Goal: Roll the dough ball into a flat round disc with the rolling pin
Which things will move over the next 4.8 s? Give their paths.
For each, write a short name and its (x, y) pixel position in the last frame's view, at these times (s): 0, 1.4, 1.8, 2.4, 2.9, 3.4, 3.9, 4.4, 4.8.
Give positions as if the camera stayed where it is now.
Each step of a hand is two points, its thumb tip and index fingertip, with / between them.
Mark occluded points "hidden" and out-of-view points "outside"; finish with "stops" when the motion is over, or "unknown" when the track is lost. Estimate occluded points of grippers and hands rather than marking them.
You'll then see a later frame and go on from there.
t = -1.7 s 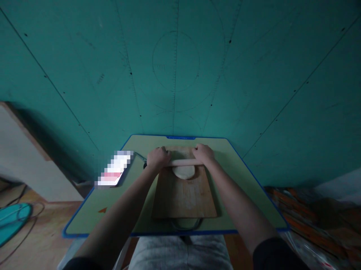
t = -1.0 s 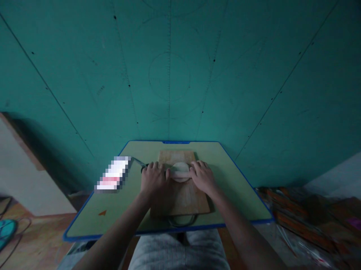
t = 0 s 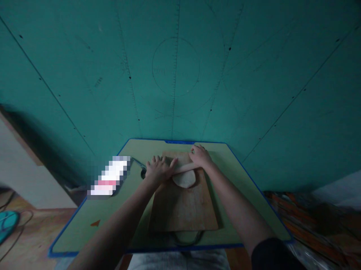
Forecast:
wooden rolling pin: (180, 170) (169, 178) (163, 167) (178, 186) (177, 189) (177, 184) (172, 175) (176, 187) (182, 201)
flat round of pale dough: (184, 177) (184, 177) (185, 176) (183, 186) stops
right hand: (191, 152)/(190, 152) (167, 151)/(167, 150) (189, 160)/(183, 156) (201, 175)/(197, 166) (194, 177)/(190, 177) (190, 170)/(187, 163) (180, 155)/(180, 153) (188, 173)/(186, 168) (195, 199)/(193, 180)

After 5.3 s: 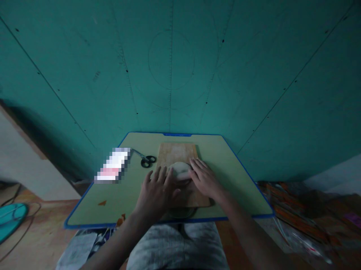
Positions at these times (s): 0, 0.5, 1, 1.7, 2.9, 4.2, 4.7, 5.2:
wooden rolling pin: (179, 177) (175, 171) (183, 173) (185, 161) (181, 176) (181, 164) (181, 169) (179, 175)
left hand: (176, 187)/(173, 170) (169, 166)/(163, 163) (174, 160)/(171, 162) (180, 145)/(177, 144) (170, 167)/(168, 157) unknown
right hand: (189, 171)/(188, 160) (187, 162)/(186, 154) (193, 180)/(196, 166) (198, 156)/(196, 154) (189, 188)/(190, 171) (186, 161)/(187, 157) (190, 163)/(190, 154) (181, 187)/(187, 169)

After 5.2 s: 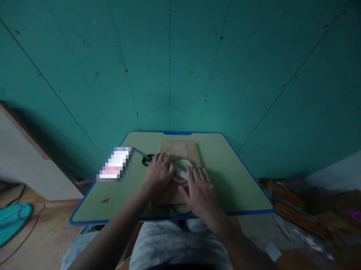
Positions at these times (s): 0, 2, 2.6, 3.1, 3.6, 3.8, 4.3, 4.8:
wooden rolling pin: (179, 173) (184, 169) (185, 174) (175, 165) (159, 164) (162, 166) (177, 177) (176, 169)
left hand: (172, 164)/(174, 159) (183, 154)/(187, 154) (184, 164)/(182, 159) (159, 173)/(160, 175) (143, 174)/(144, 184) (145, 177)/(146, 185) (163, 172)/(159, 180) (165, 155)/(162, 155)
right hand: (182, 184)/(187, 166) (176, 202)/(179, 179) (194, 188)/(193, 171) (199, 159)/(193, 152) (190, 181)/(186, 167) (200, 181)/(196, 169) (193, 168)/(188, 164) (190, 161)/(190, 155)

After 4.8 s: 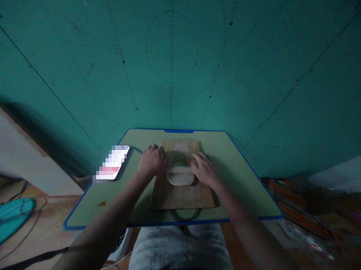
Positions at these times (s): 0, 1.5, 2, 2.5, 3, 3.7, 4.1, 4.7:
wooden rolling pin: (178, 170) (184, 165) (180, 172) (173, 183) (175, 171) (177, 174) (178, 185) (180, 179)
left hand: (165, 154)/(163, 154) (178, 142)/(175, 143) (175, 153)/(173, 151) (161, 183)/(164, 172) (165, 168)/(167, 158) (171, 175)/(167, 168) (164, 183)/(166, 181) (166, 164)/(165, 164)
right hand: (193, 161)/(192, 154) (196, 163)/(196, 157) (188, 180)/(192, 166) (180, 191)/(187, 173) (190, 162)/(188, 154) (188, 168)/(188, 158) (190, 188)/(191, 172) (195, 170)/(192, 158)

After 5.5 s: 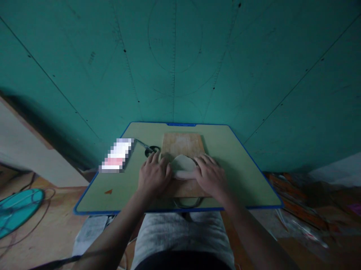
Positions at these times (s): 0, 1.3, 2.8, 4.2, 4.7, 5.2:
wooden rolling pin: (182, 174) (184, 165) (180, 164) (183, 167) (191, 155) (190, 160)
left hand: (169, 164)/(168, 160) (173, 149)/(172, 148) (178, 172)/(171, 159) (175, 154)/(172, 153) (188, 137)/(185, 136) (184, 153)/(184, 148)
right hand: (198, 167)/(193, 160) (199, 160)/(197, 156) (191, 146)/(190, 140) (187, 184)/(191, 164) (202, 155)/(201, 149) (198, 162)/(197, 151)

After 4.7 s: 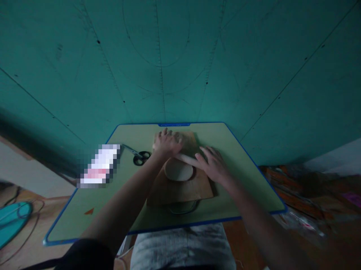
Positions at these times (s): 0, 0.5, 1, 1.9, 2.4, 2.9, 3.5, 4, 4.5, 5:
wooden rolling pin: (185, 158) (183, 165) (170, 132) (163, 157) stops
left hand: (181, 139)/(178, 137) (177, 158)/(177, 151) (162, 148)/(161, 149) (166, 159)/(163, 151) (165, 162)/(168, 164) (166, 164)/(169, 166) (164, 168)/(168, 170) (163, 169)/(165, 174) (160, 158)/(160, 156) (162, 156)/(158, 162)
right hand: (197, 158)/(196, 151) (192, 167)/(191, 154) (202, 149)/(199, 148) (178, 163)/(176, 155) (178, 164)/(179, 161) (178, 164)/(173, 154) (176, 163)/(171, 162) (177, 164)/(171, 160) (168, 175)/(167, 173) (171, 174)/(168, 169)

